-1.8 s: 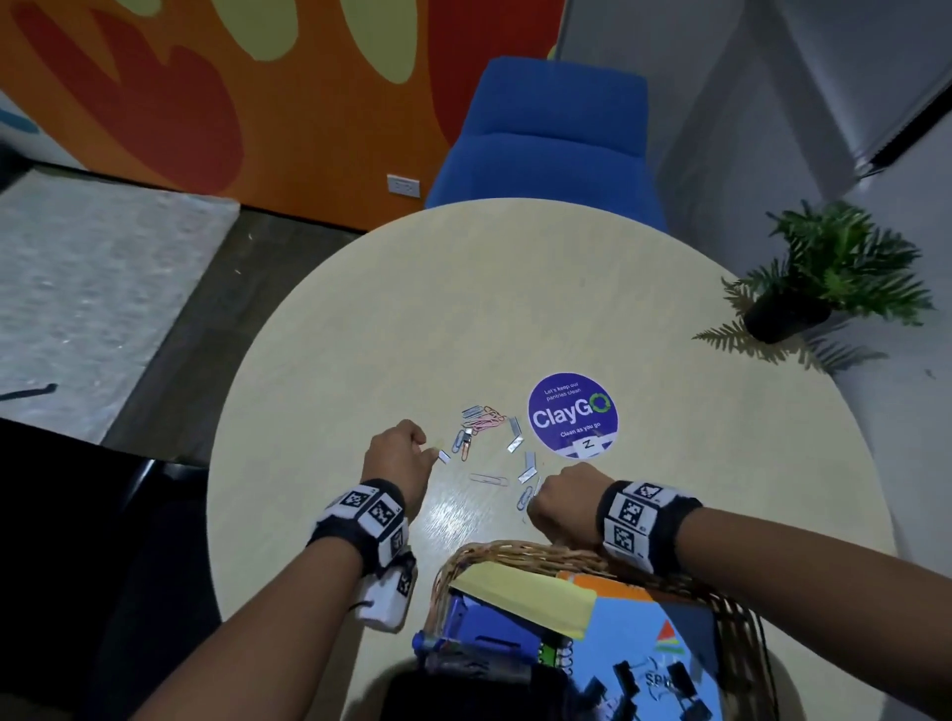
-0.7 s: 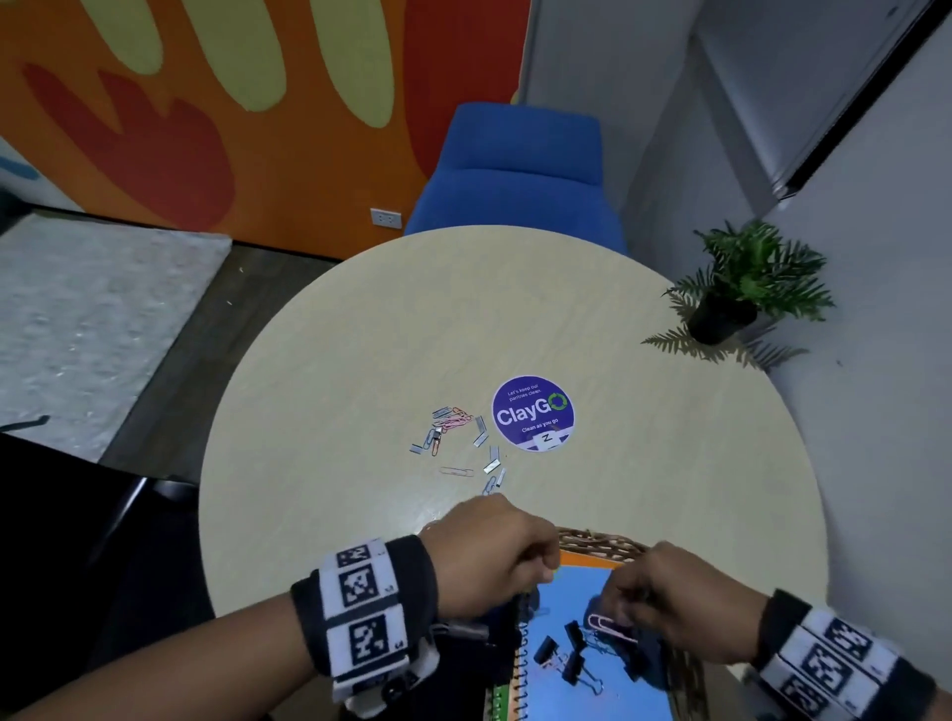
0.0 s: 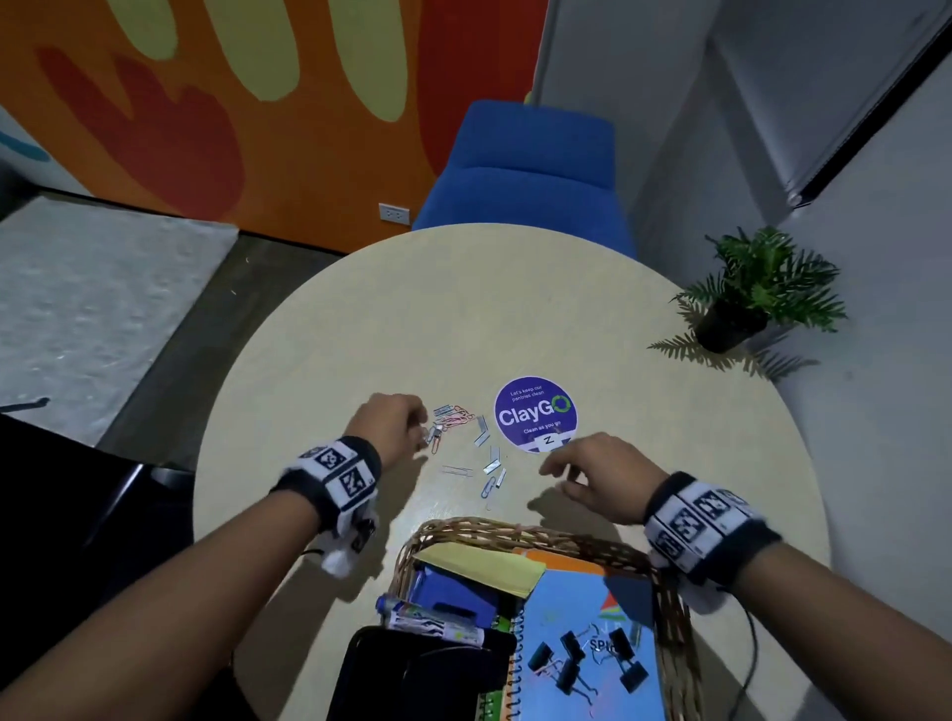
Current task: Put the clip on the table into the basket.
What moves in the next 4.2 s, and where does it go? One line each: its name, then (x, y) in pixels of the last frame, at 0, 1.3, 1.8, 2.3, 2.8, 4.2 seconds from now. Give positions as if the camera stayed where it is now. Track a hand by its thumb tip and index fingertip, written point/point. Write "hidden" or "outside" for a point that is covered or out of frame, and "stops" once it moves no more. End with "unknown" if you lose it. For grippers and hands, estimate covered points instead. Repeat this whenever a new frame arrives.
left hand: (421, 431)/(424, 426) (428, 420)/(437, 423) (436, 417)/(434, 421) (534, 557)/(554, 558) (473, 520)/(495, 511) (492, 487)/(504, 485)
right hand: (560, 485)/(542, 475) (531, 442)/(531, 444) (555, 458)/(553, 459) (601, 529)/(589, 519) (543, 473)/(529, 464) (617, 560)/(602, 558)

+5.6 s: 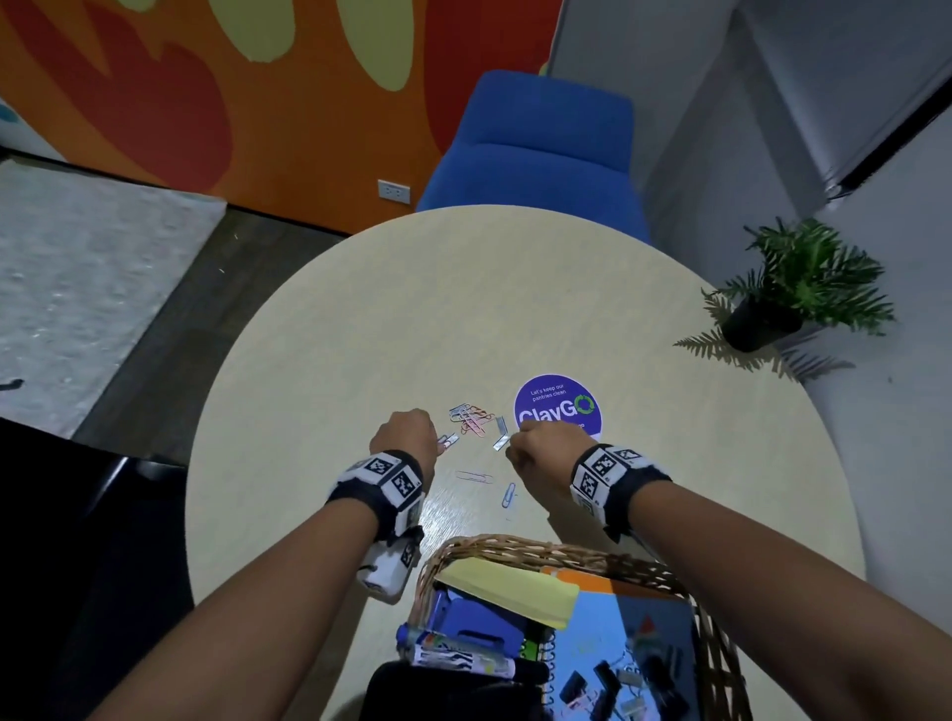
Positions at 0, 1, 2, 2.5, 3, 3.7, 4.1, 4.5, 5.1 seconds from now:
left hand: (442, 446)/(431, 445) (625, 631)/(635, 628) (432, 451)/(430, 447) (411, 470)/(421, 467) (503, 531)/(502, 535) (583, 629)/(590, 612) (435, 422)/(436, 421) (461, 416)/(458, 409) (450, 412)/(446, 406)
right hand: (518, 456)/(521, 462) (682, 597)/(665, 597) (505, 446)/(499, 439) (503, 434)/(512, 432) (610, 531)/(609, 527) (650, 562)/(625, 539) (509, 448)/(505, 441) (475, 426)/(486, 421) (540, 411)/(544, 417)

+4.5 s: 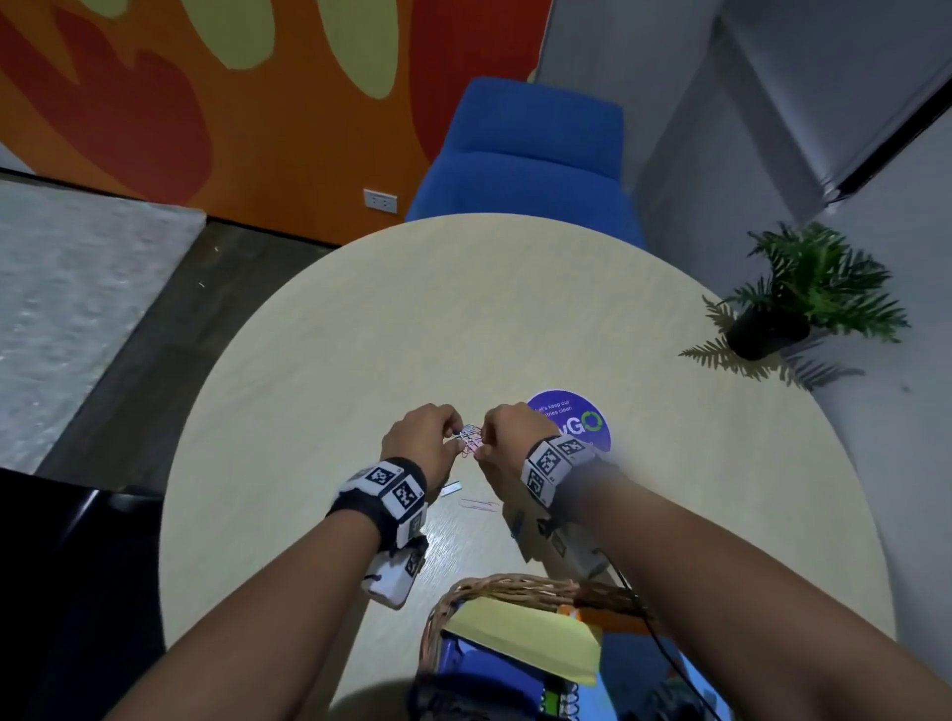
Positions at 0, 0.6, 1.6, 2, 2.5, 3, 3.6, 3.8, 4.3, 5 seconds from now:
silver staple strip: hidden hidden hidden hidden (462, 524) (462, 524) (437, 513) (430, 509) (414, 502) hidden
light pink paper clip: hidden (537, 433) (830, 608) (820, 663) hidden hidden hidden hidden hidden hidden
left hand: (463, 439)/(459, 432) (451, 435)/(447, 428) (458, 446)/(461, 448) (493, 467)/(497, 463) outside (623, 651)/(629, 581) (407, 489)/(405, 478) (399, 487)/(403, 487) (416, 499)/(415, 498) (650, 688)/(655, 640)
right hand: (478, 450)/(489, 443) (551, 434)/(555, 441) (845, 620)/(868, 634) (833, 669)/(856, 684) outside (761, 699)/(743, 687) (546, 534)/(550, 529) (522, 526)/(510, 519) (527, 508)/(532, 511) (755, 691)/(731, 689)

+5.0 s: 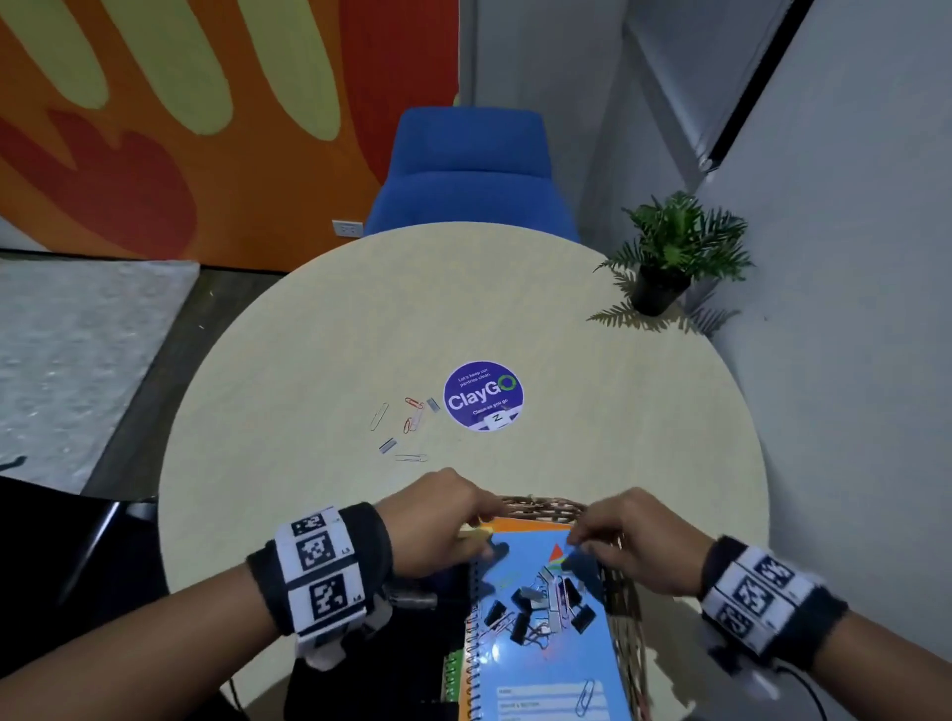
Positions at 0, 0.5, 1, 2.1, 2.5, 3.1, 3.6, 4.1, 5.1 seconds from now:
left hand: (492, 541)/(506, 515) (348, 425)/(344, 420) (383, 422)/(369, 422) (486, 509)/(501, 512) (396, 422)/(396, 424) (394, 442)/(395, 428) (379, 438)/(385, 436) (474, 476)/(480, 474) (372, 443)/(375, 435)
right hand: (587, 545)/(573, 548) (497, 460)/(477, 462) (457, 482)/(447, 486) (549, 500)/(551, 509) (535, 506)/(515, 498) (435, 407)/(433, 403) (475, 424)/(470, 416) (528, 418)/(518, 417) (502, 477)/(481, 474)

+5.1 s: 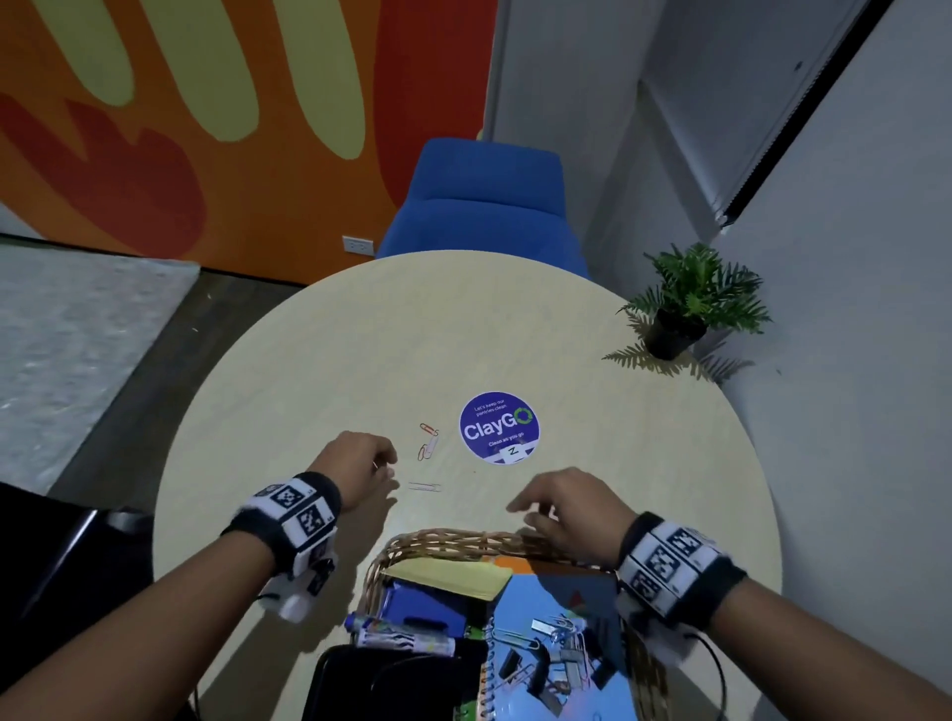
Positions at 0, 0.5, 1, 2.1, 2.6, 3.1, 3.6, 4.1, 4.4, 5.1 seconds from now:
large pink paper clip: (425, 486) (419, 485) (459, 478) (586, 562) hidden hidden hidden hidden hidden hidden
red paper clip: (428, 430) (428, 430) (428, 430) (428, 430) (428, 430) (428, 430) (432, 432) (536, 493) hidden hidden
pale pink paper clip: (433, 447) (433, 447) (433, 447) (433, 447) (432, 451) (432, 455) (368, 473) (492, 526) hidden hidden
left hand: (391, 469)/(394, 462) (406, 468)/(421, 446) (410, 457)/(410, 460) (496, 538)/(513, 533) (432, 451)/(421, 453) (414, 452)/(415, 455) (348, 470)/(352, 477) (478, 520)/(482, 522) (539, 570)/(565, 567) (381, 547)/(389, 520)
right hand: (530, 517)/(508, 512) (438, 495)/(423, 488) (472, 476)/(484, 477) (608, 547)/(589, 551) (566, 483)/(560, 487) (444, 425)/(443, 416) (438, 436)/(444, 427) (541, 490)/(550, 497) (588, 569)/(590, 582) outside

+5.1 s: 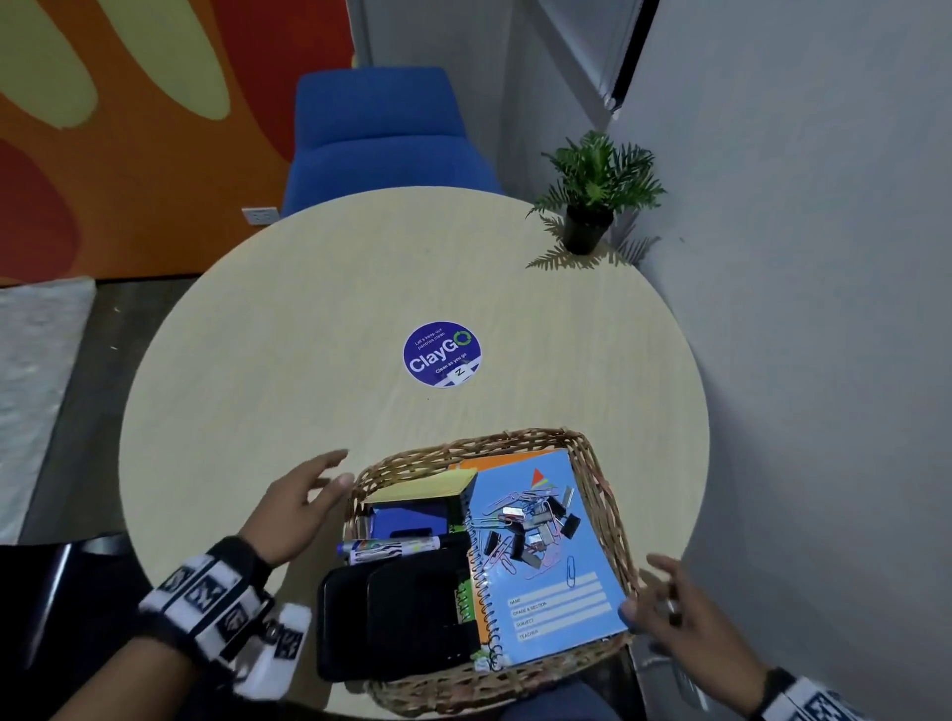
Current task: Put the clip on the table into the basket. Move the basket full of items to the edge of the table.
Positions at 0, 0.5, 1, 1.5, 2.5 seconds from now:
wicker basket of stationery: (483, 565) (481, 562) (463, 525) (460, 520) (630, 332)
left hand: (349, 480)/(352, 457) (422, 455)/(418, 456) (361, 538)/(365, 519) (382, 542)/(378, 512) (562, 354)/(570, 333)
right hand: (614, 610)/(640, 560) (618, 581)/(615, 575) (556, 439)/(551, 435) (556, 546)/(544, 533) (714, 333)/(696, 341)

